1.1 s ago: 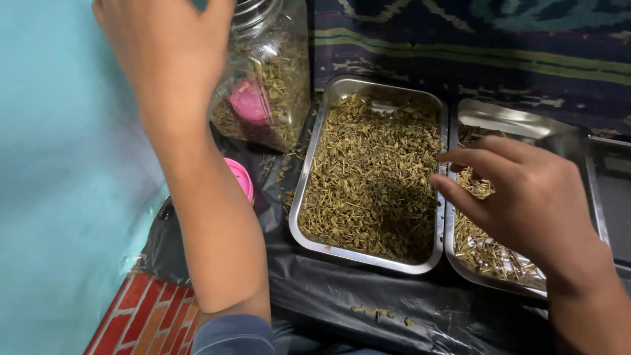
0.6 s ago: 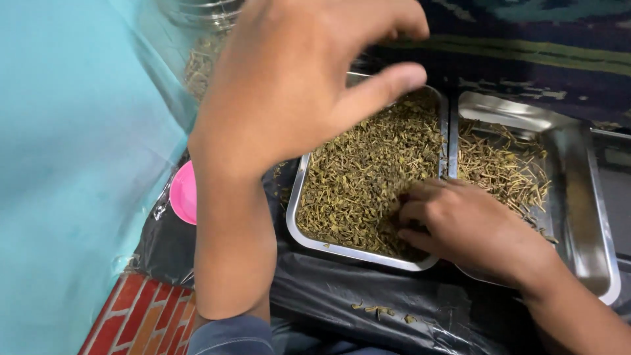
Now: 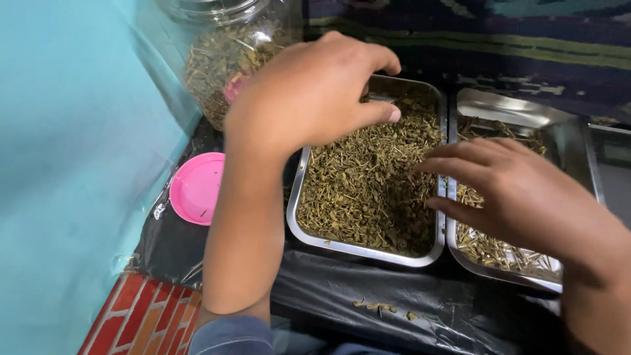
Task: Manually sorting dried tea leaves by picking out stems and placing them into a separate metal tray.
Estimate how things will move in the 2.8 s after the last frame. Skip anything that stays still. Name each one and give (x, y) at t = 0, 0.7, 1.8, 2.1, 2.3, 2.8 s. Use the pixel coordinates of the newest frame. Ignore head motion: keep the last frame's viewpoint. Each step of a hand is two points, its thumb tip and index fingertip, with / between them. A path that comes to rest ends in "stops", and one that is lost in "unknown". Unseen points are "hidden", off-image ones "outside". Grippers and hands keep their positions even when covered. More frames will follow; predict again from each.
small dried tea stem: hidden hidden hidden hidden (410, 145) (446, 155)
left hand: (397, 115)/(395, 67) (377, 91)/(363, 95) (378, 122)/(357, 128) (399, 138)/(383, 147) (419, 153)/(404, 156) (439, 157)/(425, 158)
right hand: (433, 207)/(420, 169) (448, 220)/(441, 180) (439, 221)/(429, 185) (436, 213)/(427, 176) (435, 196)/(435, 164) (439, 166)/(448, 153)

